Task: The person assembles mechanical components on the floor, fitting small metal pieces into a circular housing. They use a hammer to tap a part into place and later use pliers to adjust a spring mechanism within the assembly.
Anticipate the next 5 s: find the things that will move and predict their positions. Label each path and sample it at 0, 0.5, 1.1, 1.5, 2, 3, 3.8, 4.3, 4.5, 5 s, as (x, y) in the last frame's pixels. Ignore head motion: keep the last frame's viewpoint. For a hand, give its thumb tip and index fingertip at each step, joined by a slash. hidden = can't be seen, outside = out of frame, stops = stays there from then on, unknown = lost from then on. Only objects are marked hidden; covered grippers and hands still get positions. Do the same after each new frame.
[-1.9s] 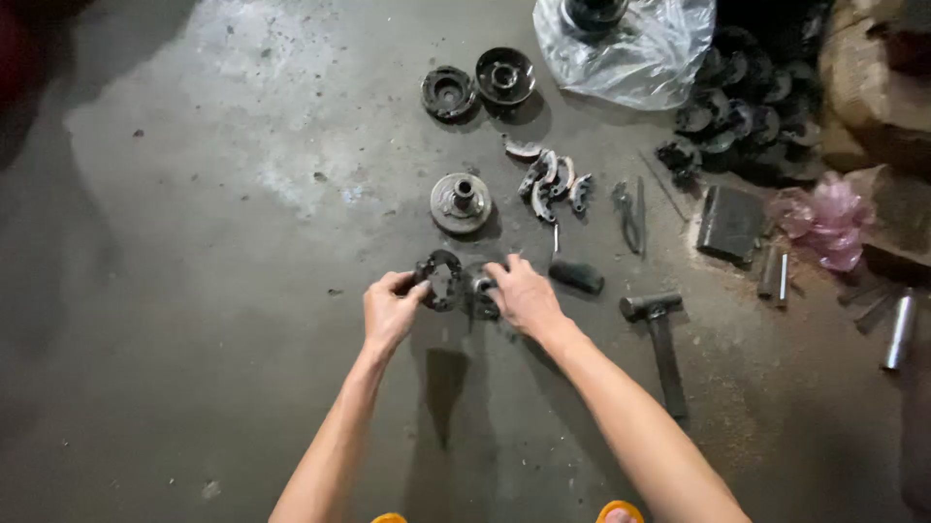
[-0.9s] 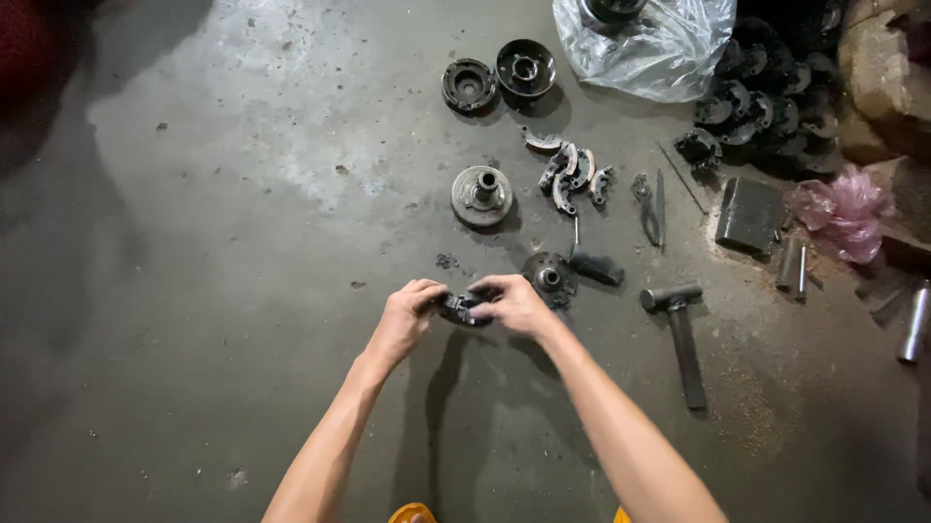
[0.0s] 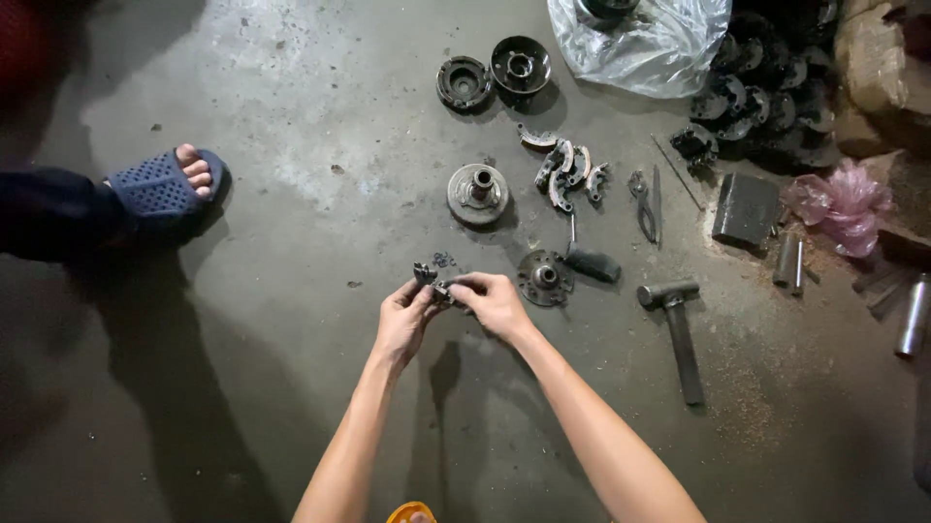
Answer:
dark worn clutch shoe: (431, 283) (410, 277) (399, 317) (421, 282) (406, 274) (431, 307) (392, 285) stops
dark worn clutch shoe: (487, 300) (473, 289) (473, 289) (473, 289) (473, 289) (473, 289) (474, 292) (451, 283) (452, 272) (438, 272)
thin metal rod: (676, 173) (676, 173) (704, 180) (662, 170) (433, 271) (518, 306) (568, 280) (563, 280) (560, 280) (553, 279)
left hand: (433, 289)/(431, 276) (408, 286)/(412, 280) (403, 321)/(406, 312) (422, 288)/(423, 273) (411, 283)/(405, 270) (432, 326)/(429, 295) (464, 305)/(475, 290) (451, 290)/(448, 281) (450, 274)/(448, 267) (445, 276)/(441, 274)
right hand: (455, 291)/(457, 282) (672, 210)/(673, 208) (687, 199)/(695, 193) (677, 183)/(679, 180) (460, 274)/(441, 272) (422, 341)/(444, 322) (500, 260)/(494, 259) (502, 282)/(498, 280) (483, 281)/(479, 271) (477, 279)/(472, 276)

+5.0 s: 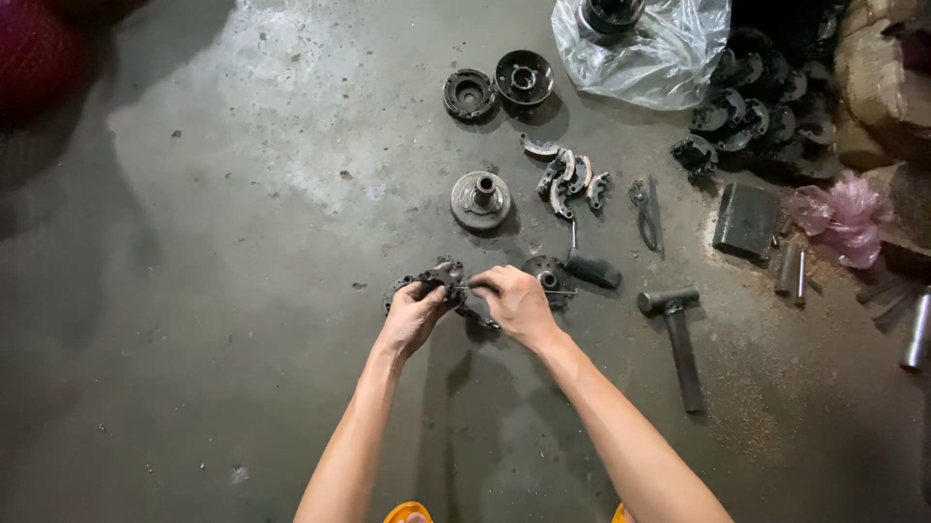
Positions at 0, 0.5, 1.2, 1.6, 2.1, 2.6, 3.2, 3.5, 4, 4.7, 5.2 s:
dark worn clutch shoe: (441, 282) (450, 302) (422, 284) (435, 284) (420, 284) (401, 285) stops
dark worn clutch shoe: (479, 318) (479, 318) (479, 318) (479, 318) (479, 318) (479, 318) (474, 315) (473, 317) (446, 284) (447, 284) (439, 294)
thin metal rod: (553, 292) (542, 300) (512, 316) (496, 324) (514, 274) hidden hidden hidden (517, 327) (501, 329) hidden
left hand: (447, 287)/(444, 285) (457, 318)/(453, 294) (420, 284)/(417, 283) (430, 286)/(426, 281) (426, 288)/(415, 283) (395, 292)/(389, 287) (433, 314)/(439, 317) (452, 321)/(464, 321) (444, 294)/(442, 286) (450, 298)/(446, 287) (442, 304)/(433, 287)
right hand: (478, 290)/(473, 287) (452, 319)/(472, 313) (478, 284)/(475, 283) (457, 300)/(458, 297) (474, 278)/(480, 268) (495, 286)/(502, 283) (490, 327)/(494, 323) (483, 314)/(477, 302) (477, 301)/(477, 291) (467, 305)/(470, 299) (491, 276)/(496, 268)

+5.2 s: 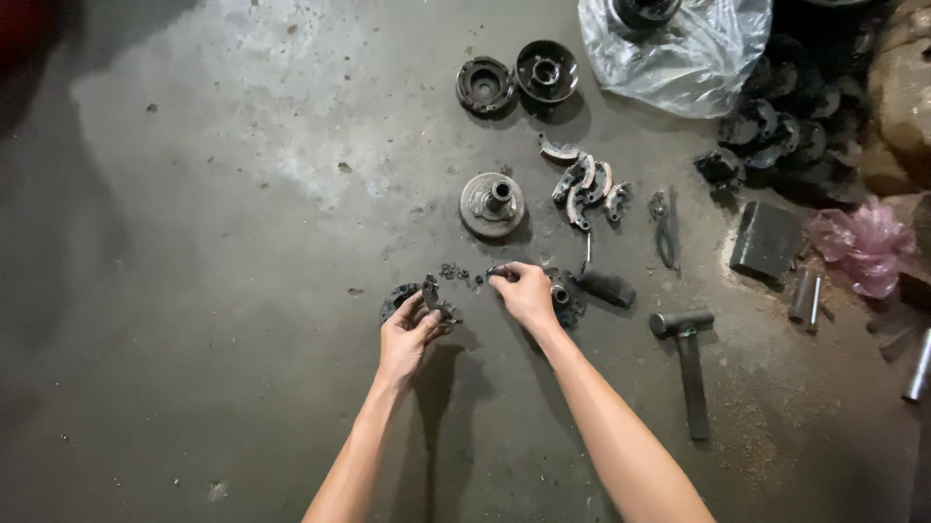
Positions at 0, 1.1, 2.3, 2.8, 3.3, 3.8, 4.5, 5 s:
dark worn clutch shoe: (435, 301) (433, 309) (458, 310) (461, 314) (460, 303) (379, 296) stops
thin metal rod: hidden hidden (577, 333) (578, 334) (583, 328) (572, 287) (506, 348) (521, 363)
left hand: (438, 313)/(428, 293) (438, 315)/(435, 303) (451, 320)/(454, 296) (452, 330)/(454, 304) (462, 316)/(460, 288) (389, 311)/(373, 294) (394, 314)/(370, 293) (435, 318)/(439, 283)
right hand: (491, 282)/(495, 273) (473, 324)/(464, 317) (480, 346)/(504, 336) (468, 354)/(503, 341) (468, 348)/(489, 339) (502, 270)/(502, 272) (512, 329)/(515, 317) (568, 323)/(573, 323)

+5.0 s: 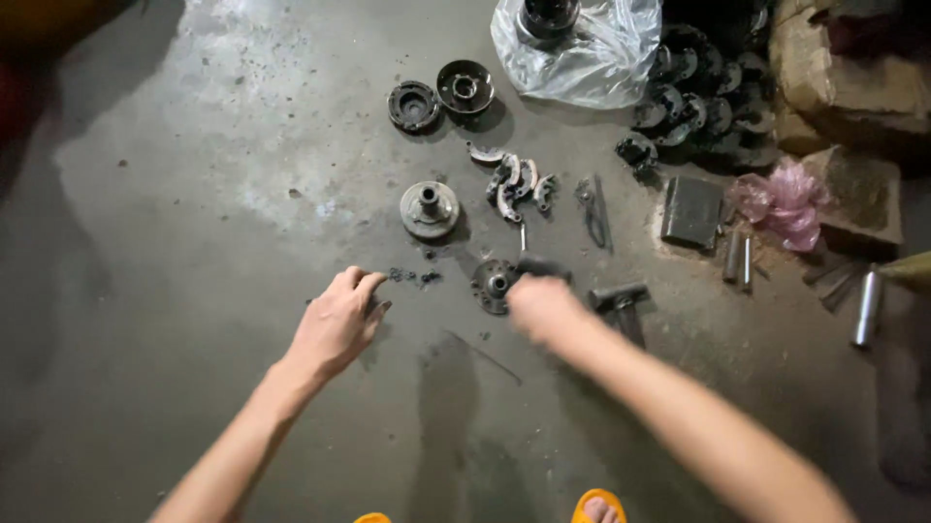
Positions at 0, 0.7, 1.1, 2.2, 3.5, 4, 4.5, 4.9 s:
round clutch drive plate with hub: (496, 286) (501, 275) (481, 282) (466, 292) (480, 290) stops
thin metal rod: (483, 357) (559, 209) (573, 216) stops
clutch shoe with pale lining: (506, 205) (506, 205) (506, 205) (506, 205) (506, 205) (514, 183) (516, 243) (527, 301)
black-handled screwdriver: (543, 272) (543, 272) (551, 253) (549, 264) stops
left hand: (381, 312)/(381, 280) (482, 288)/(475, 278) (476, 294)/(477, 289) (466, 298)/(464, 291) (473, 299)/(474, 291) (464, 309)/(468, 297) (464, 299)/(466, 291) (464, 299)/(466, 279)
right hand: (524, 315)/(529, 314) (566, 230)/(578, 218) (523, 279)/(525, 256) (490, 313)/(483, 304) (499, 317)/(491, 309) (506, 199)/(520, 185) (509, 261)/(515, 226) (527, 318)/(528, 278)

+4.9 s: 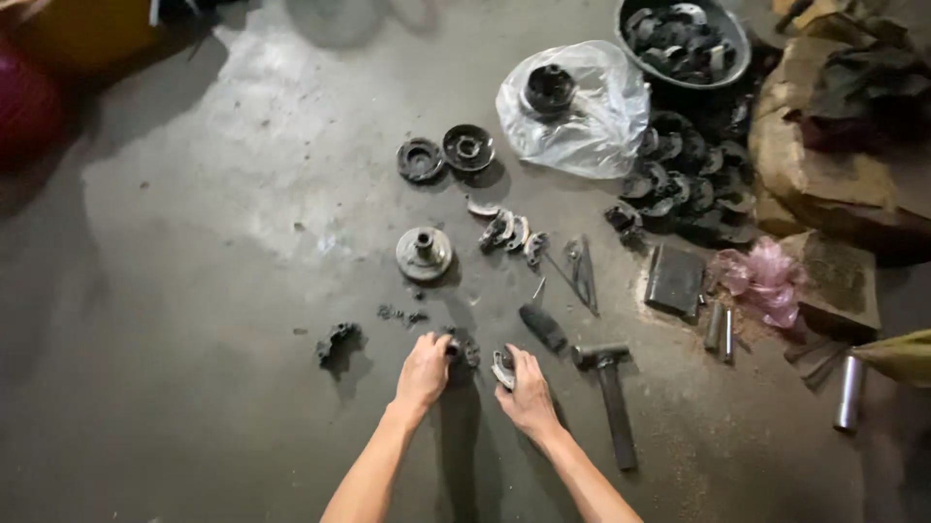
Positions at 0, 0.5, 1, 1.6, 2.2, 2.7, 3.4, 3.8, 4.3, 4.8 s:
clutch shoe with pale lining: (503, 370) (471, 379) (467, 379) (474, 382) (474, 382) hidden hidden hidden hidden hidden
clutch shoe with pale lining: (535, 248) (535, 248) (535, 248) (535, 248) (552, 248) (510, 340) (476, 356) (476, 361) (481, 364) (474, 348)
left hand: (445, 361)/(448, 341) (440, 354)/(439, 355) (437, 353)/(439, 356) (451, 365)/(440, 351) (446, 363)/(436, 359) (450, 359)/(442, 347) stops
right hand: (503, 386)/(507, 347) (471, 400)/(466, 361) (473, 400)/(465, 363) (484, 366)/(492, 351) (536, 247)/(544, 237) (494, 340)/(503, 328) (474, 368)/(472, 340) (481, 381)/(477, 343) (483, 374)/(487, 358) (471, 365)/(470, 333)

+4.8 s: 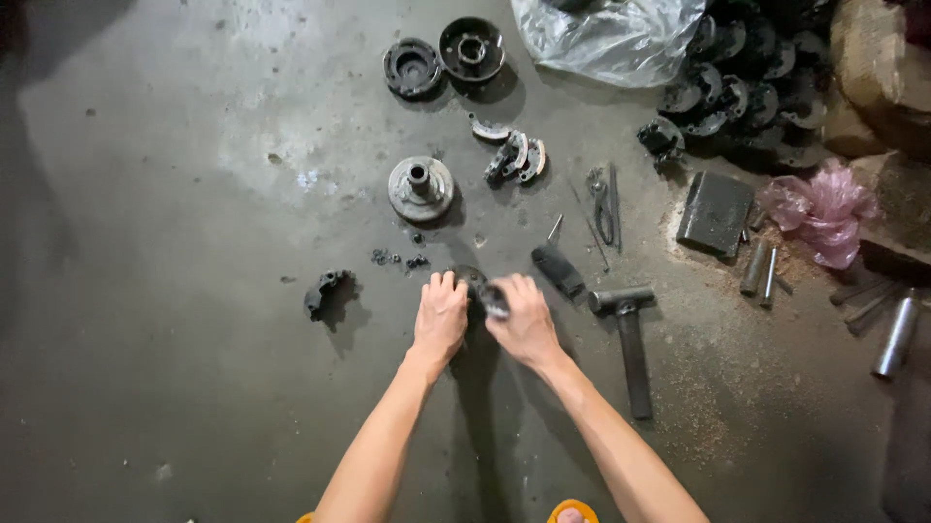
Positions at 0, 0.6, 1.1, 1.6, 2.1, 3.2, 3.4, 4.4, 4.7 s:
round clutch drive plate with hub: (465, 291) (472, 298) (468, 298) (466, 300) (510, 279) (467, 232) (489, 258) (701, 275) (667, 276)
clutch shoe with pale lining: hidden (481, 340) (490, 329) (491, 254) hidden (527, 260) stops
clutch shoe with pale lining: (495, 301) (511, 260) stops
small metal sleeve: hidden hidden hidden hidden hidden hidden (785, 232) (745, 282) (715, 292)
left hand: (465, 304)/(459, 292) (473, 310)/(457, 301) (464, 302)/(462, 304) (458, 307)/(463, 299) (489, 279)/(504, 278) (438, 241)/(441, 236) (457, 263)/(461, 254) (686, 269)/(684, 262) (638, 272)/(636, 266)
right hand: (491, 319)/(490, 285) (471, 356)/(484, 321) (490, 352)/(483, 314) (501, 271)/(492, 251) (537, 279)/(526, 279) (806, 269)/(811, 266) (782, 240)/(790, 235) (735, 284)/(744, 267) (711, 299)/(720, 286)

